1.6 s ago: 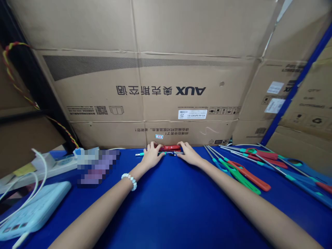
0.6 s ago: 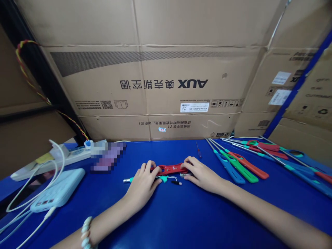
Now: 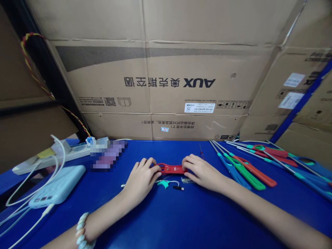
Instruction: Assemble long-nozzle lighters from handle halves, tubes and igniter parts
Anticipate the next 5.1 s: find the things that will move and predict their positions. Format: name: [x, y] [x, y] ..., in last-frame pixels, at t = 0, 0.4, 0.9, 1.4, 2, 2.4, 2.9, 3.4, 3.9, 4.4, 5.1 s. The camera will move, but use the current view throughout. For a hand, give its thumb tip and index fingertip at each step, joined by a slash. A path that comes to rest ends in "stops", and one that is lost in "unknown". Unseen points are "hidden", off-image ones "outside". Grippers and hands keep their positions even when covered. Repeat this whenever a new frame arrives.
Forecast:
red handle half (outer shell): [169, 168] [171, 162] stops
metal nozzle tube with green trigger and wired igniter: [144, 183] [154, 182] stops
small clear gas tank: [188, 181] [188, 181] [188, 181] [189, 180] [190, 181] [191, 181] [187, 170] [189, 171] [186, 179] [181, 173] [181, 177]
left hand: [160, 171]/[160, 172] [160, 162]/[162, 164] [165, 163]/[169, 164] [173, 159]/[176, 162] [175, 158]/[176, 163] [176, 158]/[178, 161] [175, 165]/[172, 166] [182, 173]/[177, 176] [177, 182]/[179, 187] [177, 172]/[174, 179] [176, 174]/[176, 183]
right hand: [185, 172]/[185, 173] [184, 164]/[184, 165] [188, 164]/[186, 165] [191, 180]/[193, 182] [192, 180]/[192, 181] [193, 182]/[193, 182] [186, 173]/[187, 172] [180, 175]/[184, 178] [184, 185]/[187, 186] [182, 173]/[181, 180] [180, 179]/[183, 186]

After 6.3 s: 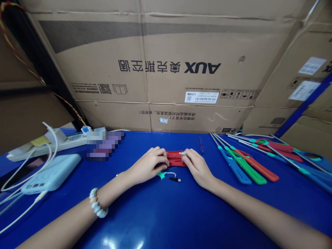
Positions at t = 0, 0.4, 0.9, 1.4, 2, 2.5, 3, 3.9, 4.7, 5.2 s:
small clear gas tank: [185, 155] [181, 159] [184, 156] [183, 163] [183, 162] [182, 163] [181, 164] [178, 168] [179, 166] [179, 168]
right hand: [183, 156]/[186, 164] [179, 159]/[182, 168] [184, 156]/[182, 164] [179, 164]/[180, 166] [180, 163]/[179, 164] [178, 165]/[178, 166] [177, 166]/[177, 168] [176, 169]/[175, 170] [176, 167]/[177, 169] [176, 170]/[176, 171]

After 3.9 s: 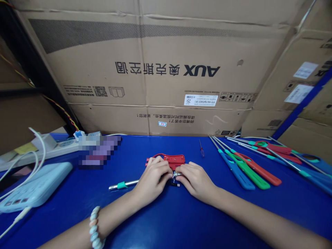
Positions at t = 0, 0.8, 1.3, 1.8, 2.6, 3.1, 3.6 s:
left hand: [172, 173]/[172, 180] [172, 170]/[171, 176] [171, 173]/[170, 179] [171, 166]/[173, 170] [157, 172]/[160, 175] [150, 177]/[153, 179] [147, 176]/[149, 181]
right hand: [177, 176]/[176, 177] [177, 174]/[178, 175] [177, 177]/[177, 178] [177, 172]/[179, 174] [180, 171]/[180, 174] [181, 170]/[182, 173] [181, 172]/[183, 173]

